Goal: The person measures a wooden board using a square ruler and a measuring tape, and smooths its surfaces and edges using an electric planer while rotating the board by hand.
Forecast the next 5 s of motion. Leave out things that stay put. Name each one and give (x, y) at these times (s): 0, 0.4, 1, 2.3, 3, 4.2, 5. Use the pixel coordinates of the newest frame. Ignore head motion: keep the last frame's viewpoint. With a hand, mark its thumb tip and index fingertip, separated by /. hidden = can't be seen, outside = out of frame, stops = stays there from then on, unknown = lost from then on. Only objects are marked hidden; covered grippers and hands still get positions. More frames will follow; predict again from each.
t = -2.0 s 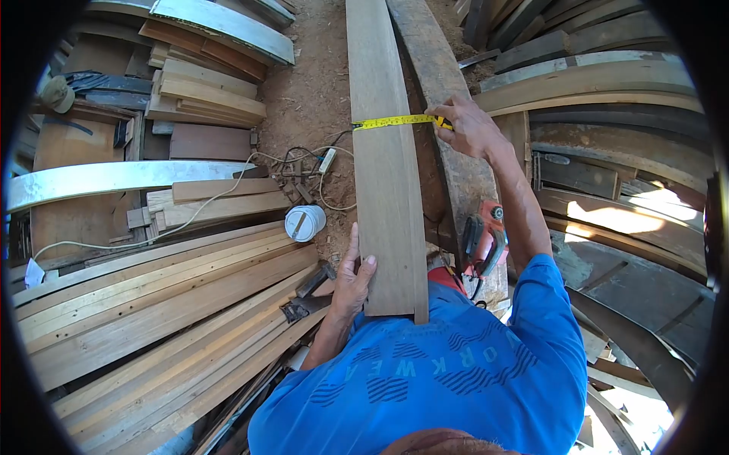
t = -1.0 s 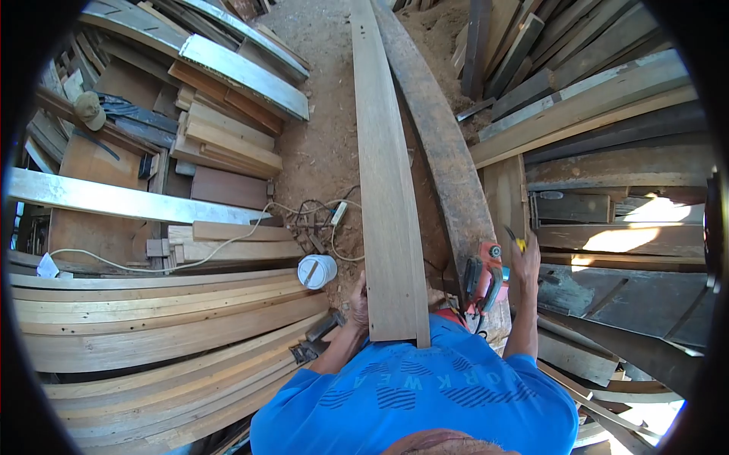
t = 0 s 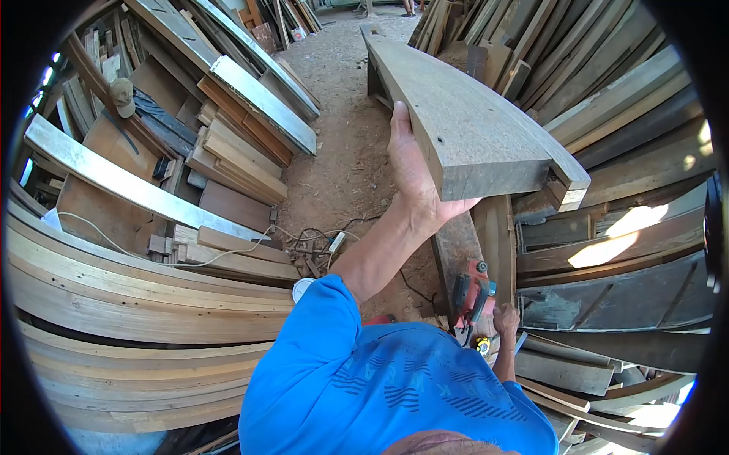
long wooden board with mortise slots: (450, 97) (441, 144) (398, 160) (418, 188) (399, 185) (361, 202) (365, 208)
metal square ruler with black handle: (519, 341) hidden hidden (500, 366) (501, 369) (340, 157) (348, 137)
left hand: (396, 109)/(466, 89) (403, 148)/(479, 151) (361, 253)/(404, 252) (384, 253)/(414, 260) (377, 252)/(406, 257) (341, 380)/(348, 357) (351, 383)/(353, 360)
right hand: (496, 311)/(504, 307) (587, 412)/(548, 360) (611, 360)/(591, 313) (490, 379)/(485, 390) (489, 379)/(489, 382) (374, 165)/(377, 165) (380, 146)/(380, 143)

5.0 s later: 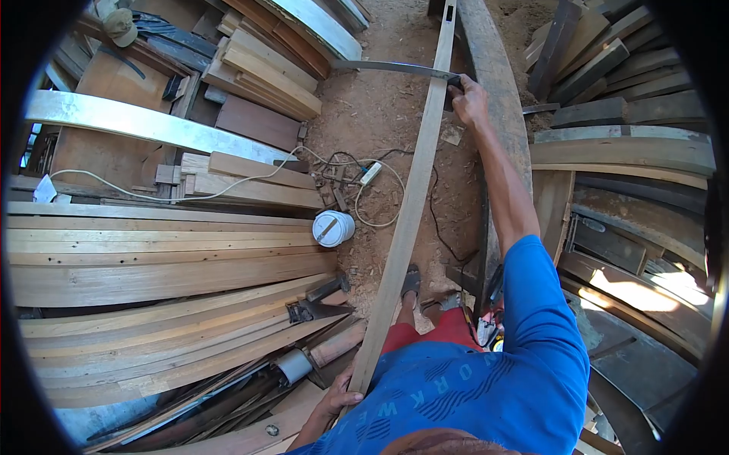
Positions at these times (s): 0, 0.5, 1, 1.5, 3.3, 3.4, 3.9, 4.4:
long wooden board with mortise slots: (418, 171) (417, 157) (420, 118) (436, 124) hidden hidden hidden hidden
metal square ruler with black handle: (410, 69) (442, 68) (514, 199) (511, 207) stops
left hand: (358, 399)/(366, 359) (352, 387)/(363, 352) (324, 298)/(387, 301) (352, 287)/(417, 294) unknown
right hand: (452, 88)/(453, 84) (471, 98)/(473, 97) (509, 229)/(519, 221) (503, 249)/(511, 229) unknown

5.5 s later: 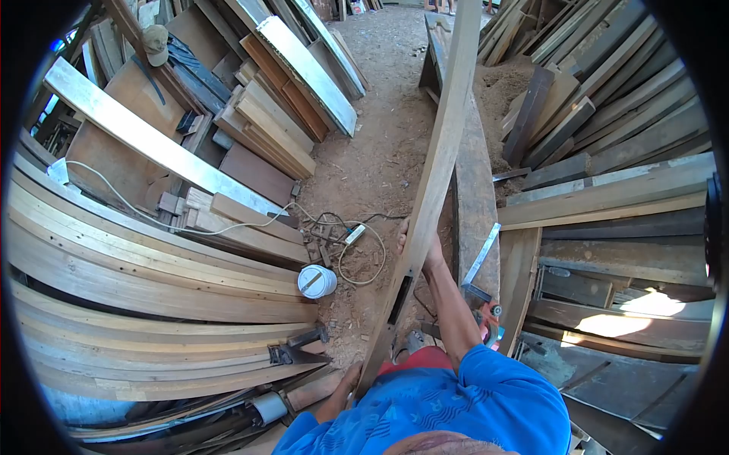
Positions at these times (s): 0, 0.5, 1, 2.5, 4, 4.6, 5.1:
long wooden board with mortise slots: (440, 159) (433, 155) (434, 198) (423, 238) (408, 255) (405, 263) (418, 238)
left hand: (362, 359)/(368, 365) (369, 357)/(378, 366) (361, 372)/(372, 382) (334, 379)/(335, 392) (319, 412)/(312, 412) (307, 413)/(298, 406) (366, 368)/(358, 346)
right hand: (437, 211)/(403, 221) (435, 211)/(409, 215) (435, 238)/(410, 243) (421, 270)/(396, 279) (417, 260)/(398, 265) (416, 261)/(397, 265) (416, 252)/(400, 253)

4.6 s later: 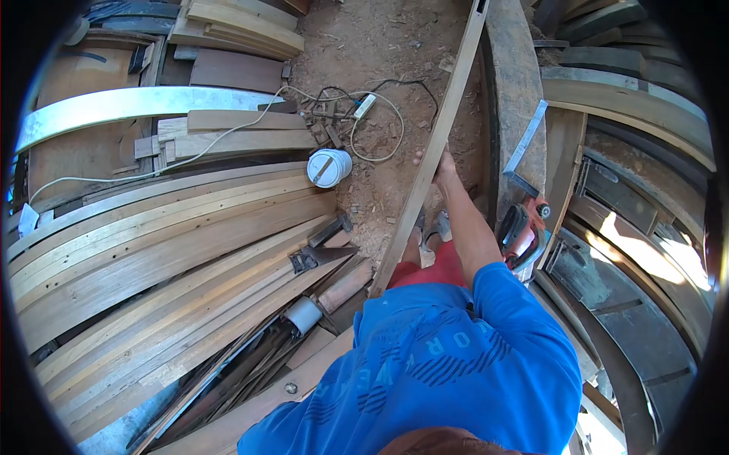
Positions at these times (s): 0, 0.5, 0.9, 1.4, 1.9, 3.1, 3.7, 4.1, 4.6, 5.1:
long wooden board with mortise slots: (435, 148) (448, 113) (469, 108) (486, 90) (479, 95) (479, 71) (502, 111) (513, 117) (503, 120) (530, 107)
metal square ruler with black handle: (522, 144) (522, 144) (522, 144) (525, 138) (563, 140) (515, 193) (577, 216) (511, 197) hidden hidden
left hand: (338, 351)/(328, 337) (398, 285)/(386, 252) (437, 259)/(426, 227) (459, 266)/(450, 228) (466, 271)/(464, 256) (382, 244)/(452, 238) (456, 276)/(471, 264) (453, 257)/(473, 230) (451, 228)/(478, 252) (459, 234)/(496, 243)
right hand: (446, 140)/(423, 146) (447, 130)/(425, 131) (495, 146)/(511, 147) (514, 180)/(520, 175) (541, 167)/(546, 169) (504, 229)/(504, 214) (576, 240)/(581, 220) (505, 215)/(504, 218) (491, 249)/(490, 244) (471, 318)/(501, 256)

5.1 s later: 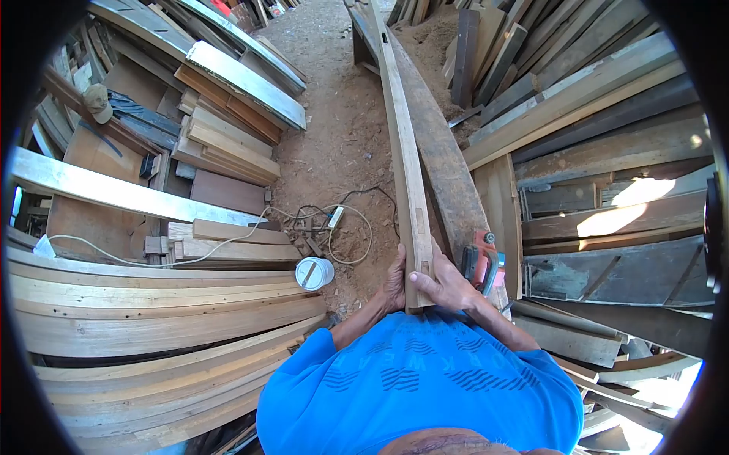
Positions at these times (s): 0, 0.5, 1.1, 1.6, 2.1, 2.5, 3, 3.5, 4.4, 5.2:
long wooden board with mortise slots: (403, 148) (403, 133) (453, 113) (442, 85) (481, 104) (480, 111) (468, 76) (466, 79) (468, 96) (428, 170)
metal square ruler with black handle: hidden hidden hidden hidden (319, 122) (402, 26) (456, 35) (444, 28) (309, 95) (392, 259)
left hand: (399, 246)/(432, 248) (406, 241)/(440, 242) (438, 180)/(486, 176) (442, 122)/(503, 111) (309, 157)/(296, 149) (353, 57)/(348, 51) (410, 53)/(413, 52) (399, 42)/(402, 42) (302, 126)/(316, 124) (403, 263)/(397, 253)
right hand: (415, 278)/(422, 236) (411, 280)/(426, 239) (475, 276)/(532, 210) (503, 221)/(579, 113) (513, 228)/(591, 146) (486, 243)/(570, 157) (488, 255)/(557, 167) (485, 257)/(546, 175) (439, 268)/(464, 184) (403, 284)/(401, 270)

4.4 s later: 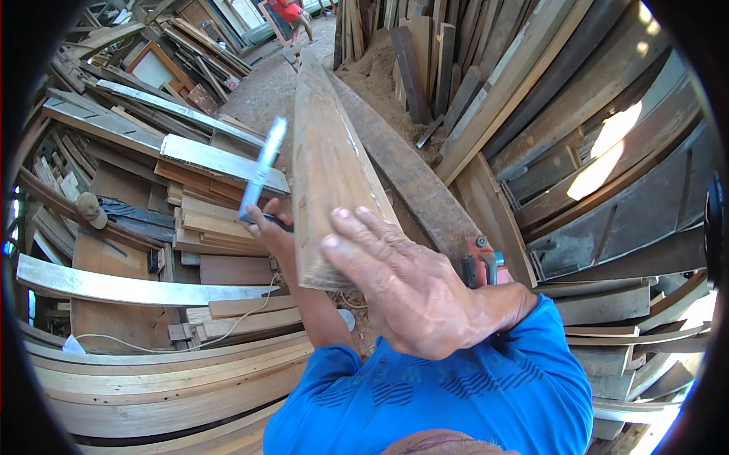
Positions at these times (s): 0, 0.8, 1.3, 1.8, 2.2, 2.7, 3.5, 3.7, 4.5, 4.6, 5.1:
long wooden board with mortise slots: (330, 159) (402, 199) (405, 198) (408, 212) (385, 216) (399, 221) (396, 209) (398, 209) (406, 213) (408, 212) (422, 210)
metal square ruler with black handle: (260, 176) (395, 292) (389, 289) (399, 293) (361, 304) (399, 310) (403, 299) (407, 298) (411, 293) (412, 292) (430, 283)
red-orange electric planer: (484, 265) (484, 265) (484, 265) (484, 265) (484, 265) (484, 265) (484, 265) (484, 265) (484, 267) (489, 270) (530, 299)
left hand: (261, 206)/(276, 199) (406, 293)/(399, 285) (415, 286)/(406, 286) (420, 301)/(416, 297) (382, 312)/(378, 307) (427, 314)/(422, 311) (432, 290)/(429, 290) (437, 289)/(434, 290) (446, 286)/(441, 284) (447, 286)/(442, 284) (463, 282)/(454, 283)
right hand: (365, 303)/(337, 238) (409, 313)/(404, 301) (422, 278)/(439, 281) (423, 291)/(442, 290) (388, 302)/(400, 302) (427, 304)/(441, 301) (440, 288)/(451, 280) (468, 268)/(475, 249) (485, 268)/(487, 265) (493, 272)/(494, 270) (531, 304)/(533, 299)

